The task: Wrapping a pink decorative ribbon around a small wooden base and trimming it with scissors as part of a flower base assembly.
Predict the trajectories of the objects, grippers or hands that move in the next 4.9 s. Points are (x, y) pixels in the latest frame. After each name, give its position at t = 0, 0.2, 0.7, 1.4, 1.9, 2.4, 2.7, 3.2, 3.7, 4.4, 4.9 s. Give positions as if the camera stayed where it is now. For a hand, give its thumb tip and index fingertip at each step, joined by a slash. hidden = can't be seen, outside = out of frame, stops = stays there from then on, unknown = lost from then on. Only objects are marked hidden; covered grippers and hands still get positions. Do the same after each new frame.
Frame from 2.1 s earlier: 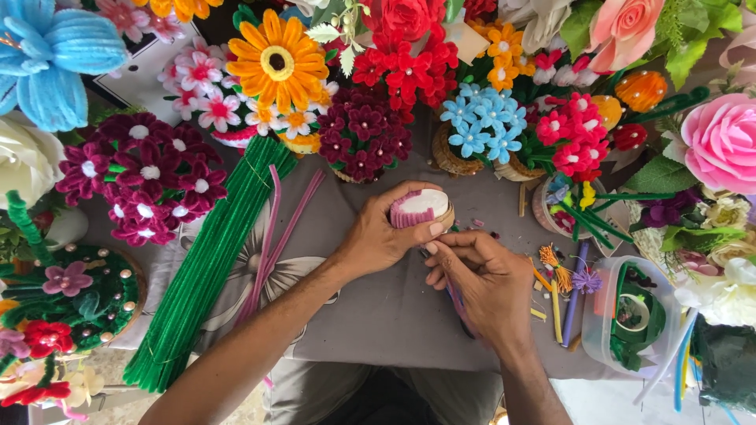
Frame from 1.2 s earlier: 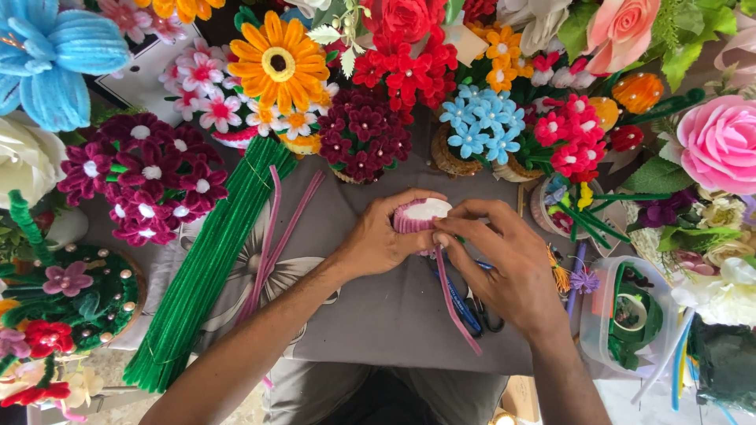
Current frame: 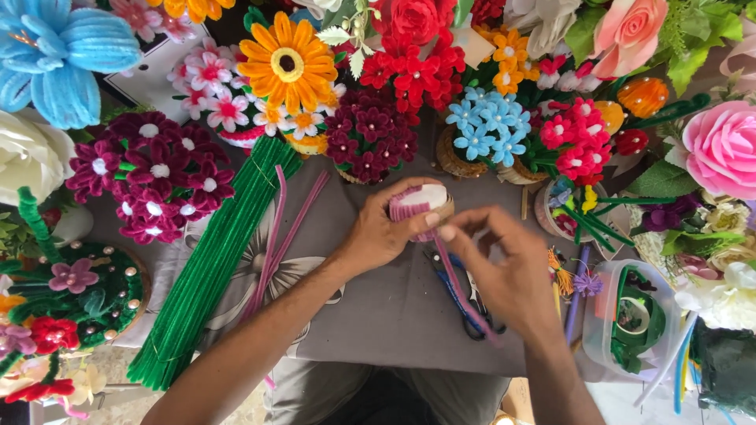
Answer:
small round white base with tan band and pink wrapping: (422, 209) (421, 208) (423, 207) (438, 228) (431, 213) stops
pink pipe cleaner: (456, 287) (450, 273) (454, 277) (468, 249) (508, 234) (509, 224) (507, 223) (509, 224) (509, 225) (518, 228) (518, 228)
blue-handled wire cutters: (452, 277) (452, 277) (452, 277) (452, 277) (458, 274) (479, 268) (473, 267) (474, 267) (479, 264) (466, 264) (467, 292)
left hand: (440, 219)/(440, 186) (440, 218)/(437, 186) (431, 201)/(437, 179) (444, 247)/(447, 206) (440, 227)/(439, 196) (439, 224)/(434, 191) (441, 226)/(436, 193) (442, 228)/(437, 193) (442, 229)/(437, 193) (444, 228)/(443, 188) (446, 229)/(444, 189)
right hand: (443, 237)/(451, 229) (433, 241)/(433, 241) (431, 234)/(429, 233) (460, 250)/(456, 243) (454, 303)/(473, 254) (483, 286)/(463, 271) (479, 278)/(455, 278) (481, 277)/(460, 288) (486, 275)/(459, 287) (463, 276)/(474, 247) (456, 239)/(458, 228)

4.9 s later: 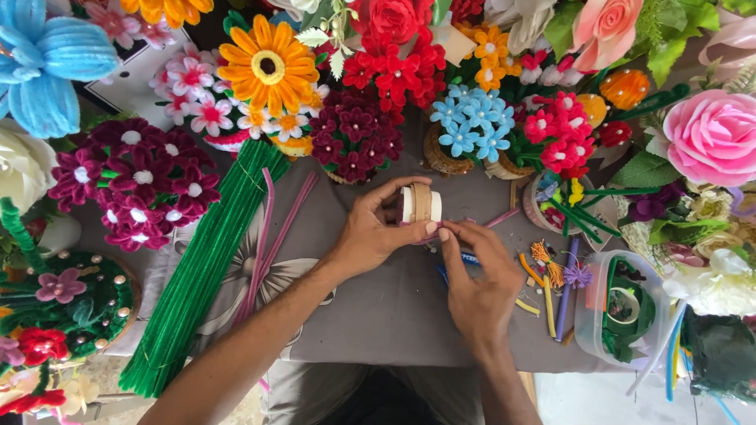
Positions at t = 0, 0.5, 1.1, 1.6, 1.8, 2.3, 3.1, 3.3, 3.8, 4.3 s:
small round white base with tan band and pink wrapping: (419, 209) (425, 214) (423, 214) (419, 210) (417, 211) (416, 214) (415, 222) (415, 224) (415, 233) (416, 238)
pink pipe cleaner: (494, 221) (494, 221) (468, 215) (436, 249) (433, 248) (440, 278) (429, 279) (426, 281) (423, 290) (422, 299)
left hand: (433, 226)/(431, 186) (437, 240)/(435, 185) (436, 237)/(433, 193) (438, 235)/(434, 190) (436, 234)/(433, 190) (436, 233)/(435, 194) (436, 238)/(440, 214) (436, 241)/(440, 217) (435, 254)/(441, 223) (443, 263)/(433, 249)
right hand: (443, 235)/(445, 224) (448, 236)/(447, 234) (478, 221)/(473, 220) (438, 246)/(439, 237) (436, 248)/(438, 238) (429, 255)/(431, 243) (434, 238)/(430, 223) (435, 238)/(430, 225) (435, 244)/(429, 234) (437, 242)/(435, 251)

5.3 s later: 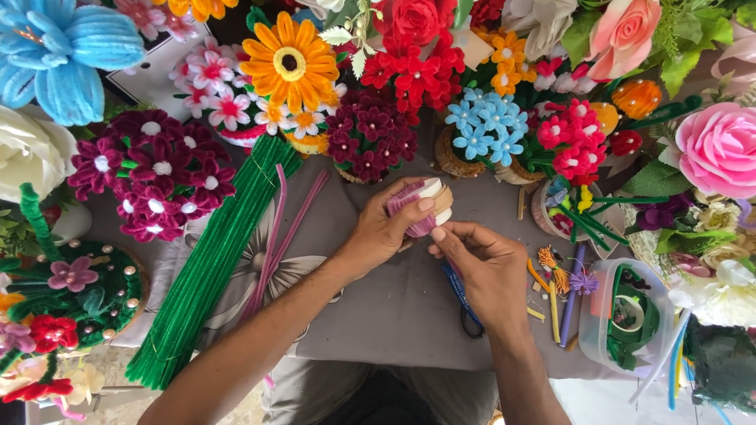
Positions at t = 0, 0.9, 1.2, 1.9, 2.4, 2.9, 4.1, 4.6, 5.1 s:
pink pipe cleaner: (446, 255) (469, 229) (469, 220) (471, 215) (473, 216) (490, 217) hidden (460, 232) (460, 228)
blue-handled wire cutters: (457, 287) (457, 287) (465, 265) (478, 260) (477, 260) (490, 259) (480, 267) stops
left hand: (431, 198)/(436, 184) (439, 235)/(440, 202) (438, 227)/(435, 198) (438, 225)/(436, 194) (441, 227)/(437, 196) (442, 229)/(436, 196) (446, 234)/(440, 191) (446, 239)/(441, 182) (443, 225)/(441, 190)
right hand: (432, 231)/(430, 231) (485, 241)/(508, 212) (455, 295)/(480, 249) (477, 277)/(454, 274) (478, 272)/(462, 285) (481, 270)/(482, 291) (452, 234)/(450, 229) (470, 235)/(464, 225) (467, 237)/(472, 229)

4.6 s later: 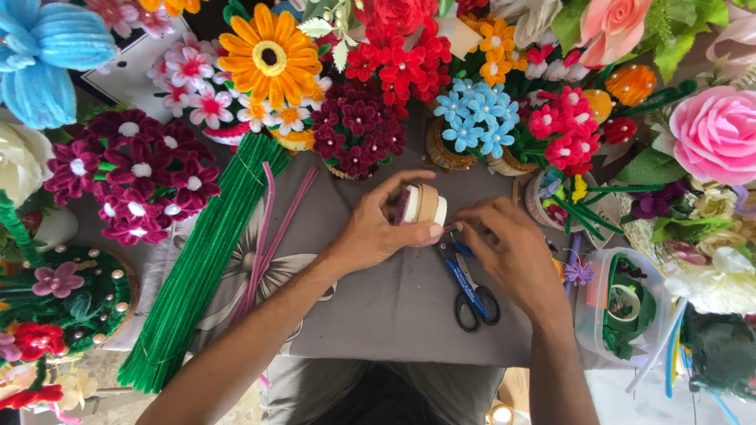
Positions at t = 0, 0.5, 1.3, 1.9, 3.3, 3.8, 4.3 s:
small round white base with tan band and pink wrapping: (422, 209) (420, 208) (420, 207) (416, 207) (418, 223) (417, 226) (417, 232)
pink pipe cleaner: (451, 227) (452, 222) (483, 191) (427, 237) (433, 265) (432, 272) (433, 278)
left hand: (436, 234)/(431, 176) (434, 220)/(432, 184) (435, 228)/(430, 192) (435, 223)/(431, 200) (441, 247)/(438, 223) (444, 253)/(442, 228) (443, 262)/(431, 241)
right hand: (462, 229)/(455, 220) (460, 231)/(464, 222) (494, 208)/(494, 201) (428, 246)/(436, 233) (440, 240)/(433, 226) (439, 247)/(432, 228) (440, 243)/(434, 248)

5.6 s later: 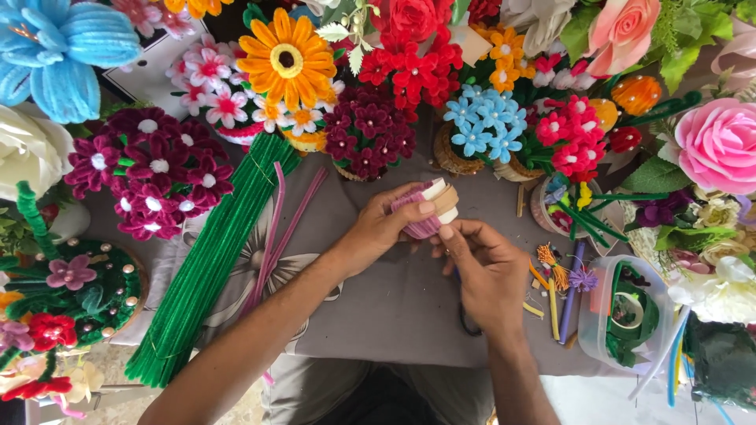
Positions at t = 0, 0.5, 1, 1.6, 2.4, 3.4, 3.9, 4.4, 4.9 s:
small round white base with tan band and pink wrapping: (426, 208) (437, 237) (424, 212) (418, 203) (424, 209) (426, 210) (429, 210) (429, 211) (433, 215)
pink pipe cleaner: (438, 237) (448, 263) (443, 225) (440, 212) (444, 221) (446, 222) (450, 224) (448, 226) hidden
blue-handled wire cutters: (469, 275) (469, 275) (469, 262) (471, 250) (471, 256) (486, 248) stops
left hand: (436, 204)/(443, 195) (446, 259)/(454, 221) (432, 227)/(439, 199) (428, 215)/(431, 187) (435, 225)/(436, 194) (439, 227)/(440, 194) (444, 228)/(441, 195) (444, 232)/(443, 197) (449, 243)/(446, 191)
right hand: (444, 228)/(439, 232) (458, 255)/(452, 260) (464, 293)/(484, 248) (469, 269)/(456, 244) (469, 262)/(464, 289) (468, 259)/(507, 238) (459, 239)/(463, 229) (450, 237)/(461, 227) (456, 231)/(457, 228)

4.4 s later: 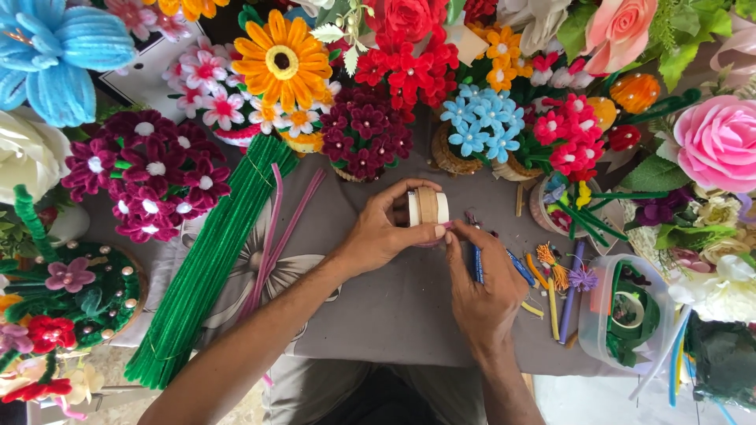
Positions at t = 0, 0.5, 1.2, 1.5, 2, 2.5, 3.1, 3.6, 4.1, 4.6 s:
pink pipe cleaner: (268, 238) (268, 238) (268, 238) (267, 241) (238, 232) (373, 248) (480, 306) (464, 316) stops
left hand: (442, 232)/(441, 197) (447, 243)/(444, 191) (444, 241)/(446, 188) (443, 248)/(439, 192) (442, 251)/(440, 197) (433, 241)/(437, 196) (443, 215)/(445, 193) (443, 217)/(445, 191) (439, 222)/(439, 197) (439, 223)/(440, 198)
right hand: (448, 237)/(458, 227) (454, 232)/(455, 229) (322, 243)/(324, 234) (261, 216)/(287, 230) (227, 206)/(236, 215) (433, 143)/(411, 155) (450, 250)/(461, 244) (445, 246)/(441, 250) (438, 249)/(437, 257) (437, 251)/(436, 259)

